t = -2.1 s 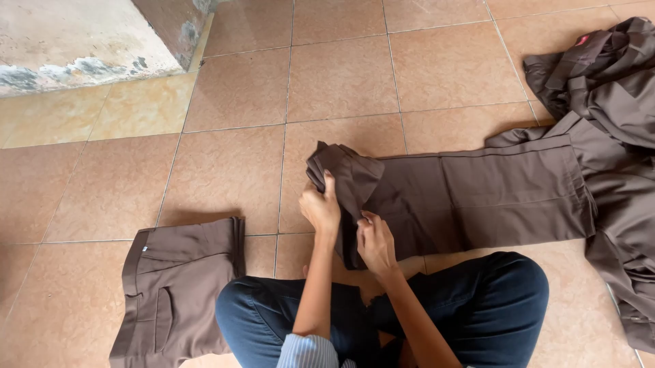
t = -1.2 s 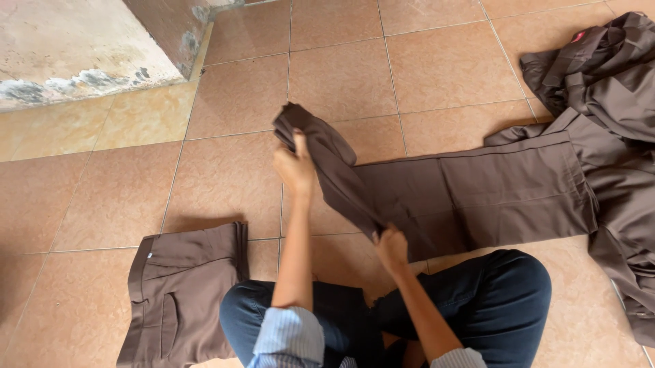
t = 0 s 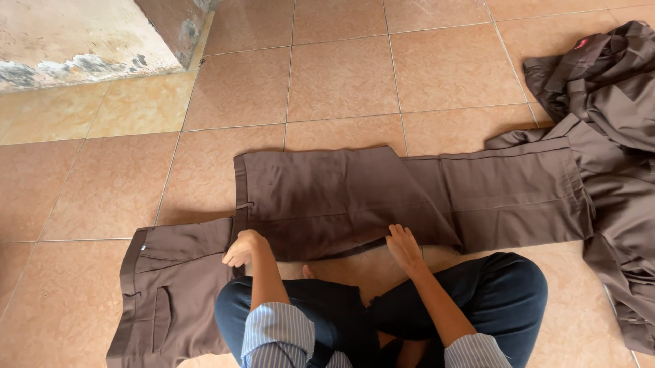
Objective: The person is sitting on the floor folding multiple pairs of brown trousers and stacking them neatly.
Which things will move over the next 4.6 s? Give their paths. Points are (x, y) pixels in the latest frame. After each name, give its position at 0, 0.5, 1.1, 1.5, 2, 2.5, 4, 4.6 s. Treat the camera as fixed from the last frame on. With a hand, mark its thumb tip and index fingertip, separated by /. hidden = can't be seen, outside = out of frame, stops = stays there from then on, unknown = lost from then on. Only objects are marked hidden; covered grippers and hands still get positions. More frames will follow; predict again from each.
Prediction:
left hand: (241, 235)/(225, 259) (372, 248)/(367, 204) (361, 255)/(372, 234) (367, 260)/(364, 232) (380, 253)/(363, 231) (379, 254)/(362, 232) (367, 235)/(353, 230) (335, 212)/(330, 213)
right hand: (390, 238)/(393, 243) (375, 233)/(377, 234) (431, 211)/(443, 206) (444, 203)/(455, 192) (475, 212)/(503, 220) (489, 197)/(498, 188) (602, 192)/(615, 191) (606, 188)/(606, 185)

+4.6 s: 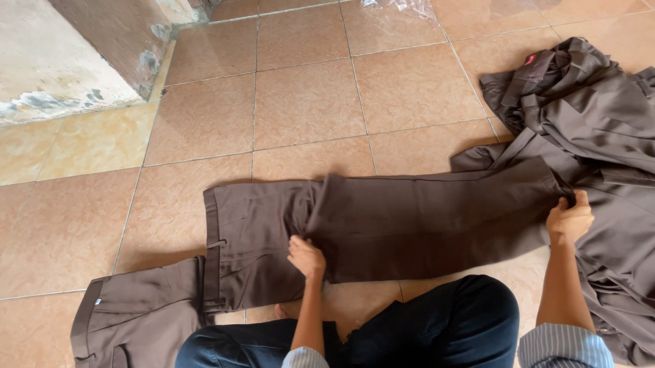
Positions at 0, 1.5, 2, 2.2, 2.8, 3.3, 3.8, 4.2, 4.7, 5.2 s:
brown trousers: (384, 230) (377, 222) (375, 224) (374, 223) (368, 224) (327, 232) (327, 231) (326, 232) (325, 235) (356, 240)
left hand: (308, 240)/(302, 241) (377, 276)/(374, 255) (377, 276)/(366, 252) (369, 275)/(366, 253) (373, 280)/(364, 253) (360, 219)/(364, 211) (372, 224)/(349, 212) (388, 256)/(375, 232) (392, 265)/(376, 240) (447, 268)/(439, 248)
right hand: (567, 203)/(567, 200) (539, 180)/(546, 182) (537, 215)/(559, 216) (542, 215)/(558, 222) (524, 206)/(529, 207) (406, 216)/(407, 207) (365, 245)/(367, 231) (392, 236)/(399, 217) (430, 217)/(450, 221) (468, 191)/(476, 194)

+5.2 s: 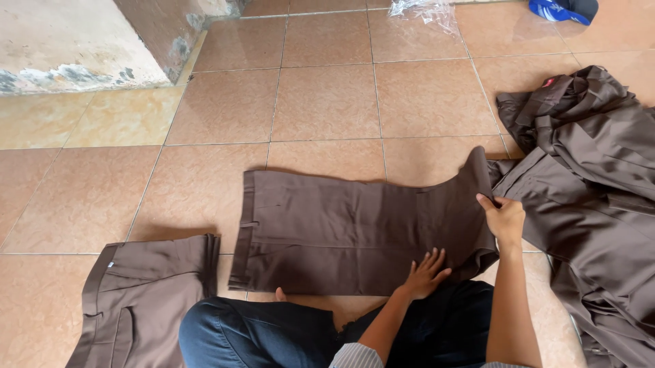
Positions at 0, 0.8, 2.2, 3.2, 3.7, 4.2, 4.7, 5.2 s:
brown trousers: (363, 233) (334, 235) (339, 229) (347, 243) (344, 224) (349, 242) (317, 232) (125, 232)
left hand: (450, 270)/(444, 250) (355, 218)/(348, 202) (322, 214)/(346, 214) (325, 236)/(319, 233) (313, 215)/(312, 211) (313, 218)/(316, 220) (311, 210)/(303, 200) (120, 210)/(109, 204)
right hand: (479, 197)/(487, 201) (373, 228)/(375, 219) (351, 200)/(369, 190) (385, 224)/(391, 211) (398, 221)/(396, 226) (405, 223)/(412, 231) (374, 210)/(382, 208) (194, 218)/(226, 202)

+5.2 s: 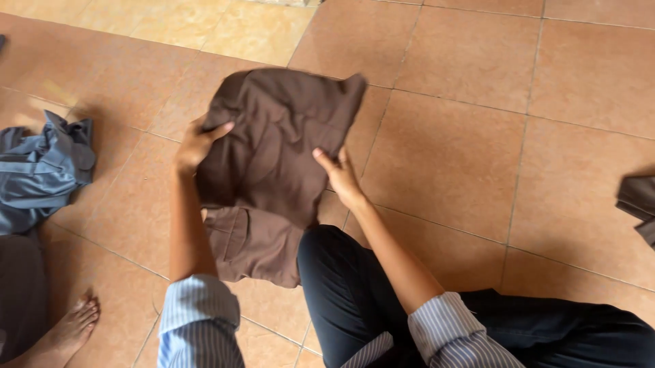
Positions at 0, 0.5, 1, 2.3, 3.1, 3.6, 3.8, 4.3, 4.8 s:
brown trousers: (274, 143) (260, 218) (263, 226) (279, 213) stops
brown trousers: hidden hidden hidden outside (546, 196) (428, 192) (415, 183) (425, 192) (446, 205)
left hand: (238, 122)/(228, 114) (223, 209)/(218, 207) (220, 224)/(211, 223) (477, 262)/(481, 261) (505, 234)/(488, 196) (410, 175)/(360, 171) (478, 244)/(465, 183) (456, 171)/(456, 158) (468, 179)/(455, 171)
right hand: (303, 145)/(329, 136) (295, 207)/(306, 195) (308, 226)/(312, 224) outside (531, 179)/(530, 200) (509, 216)/(530, 225) (503, 202)/(508, 204) (511, 196)/(561, 158) (572, 195)/(568, 204)

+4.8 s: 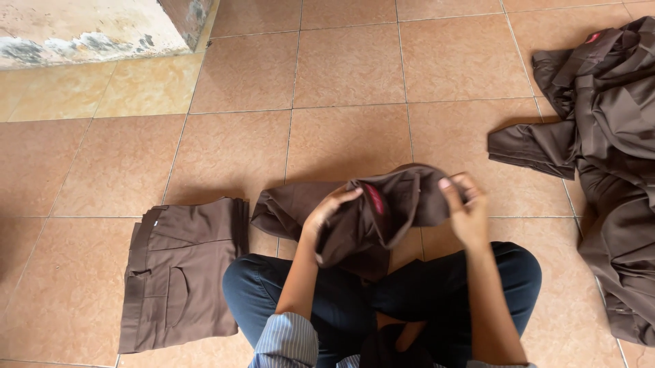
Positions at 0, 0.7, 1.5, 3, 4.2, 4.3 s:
brown trousers: (353, 217) (484, 191) (414, 211) (409, 187) (314, 116) (333, 111)
left hand: (364, 189)/(359, 183) (371, 210)/(372, 200) (357, 241)/(340, 238) (363, 117)/(320, 108) outside (72, 8)/(23, 18)
right hand: (442, 182)/(442, 190) (650, 129)/(641, 161) (470, 190)/(485, 184) (398, 162)/(398, 156) (533, 110)/(532, 105) (577, 79)/(570, 68)

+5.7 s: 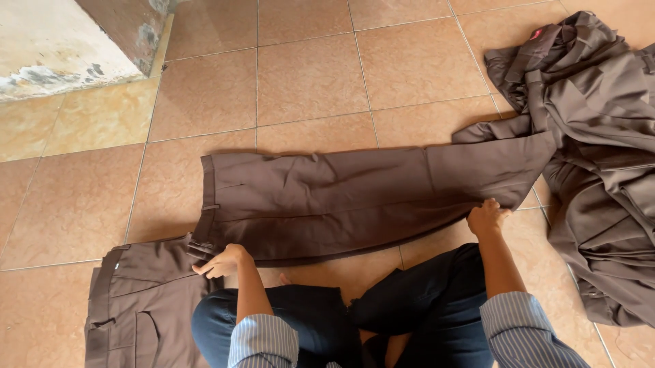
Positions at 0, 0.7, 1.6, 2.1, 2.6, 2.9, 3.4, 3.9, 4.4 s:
brown trousers: (374, 199) (374, 199) (395, 208) (406, 212) (396, 214) (404, 209) stops
left hand: (224, 252)/(193, 276) (222, 258)/(186, 275) (213, 254)/(179, 267) (222, 273)/(184, 289) (213, 250)/(198, 281) (268, 219)/(246, 218) (264, 222)/(262, 217) (247, 217)/(244, 218) (241, 198)/(238, 204)
right hand: (477, 212)/(481, 213) (537, 199)/(535, 188) (574, 218)/(585, 215) (586, 227)/(620, 220) (341, 240)/(340, 216) (282, 224)/(283, 211) (275, 206)/(277, 199) (288, 194)/(291, 187) (300, 232)/(290, 216)

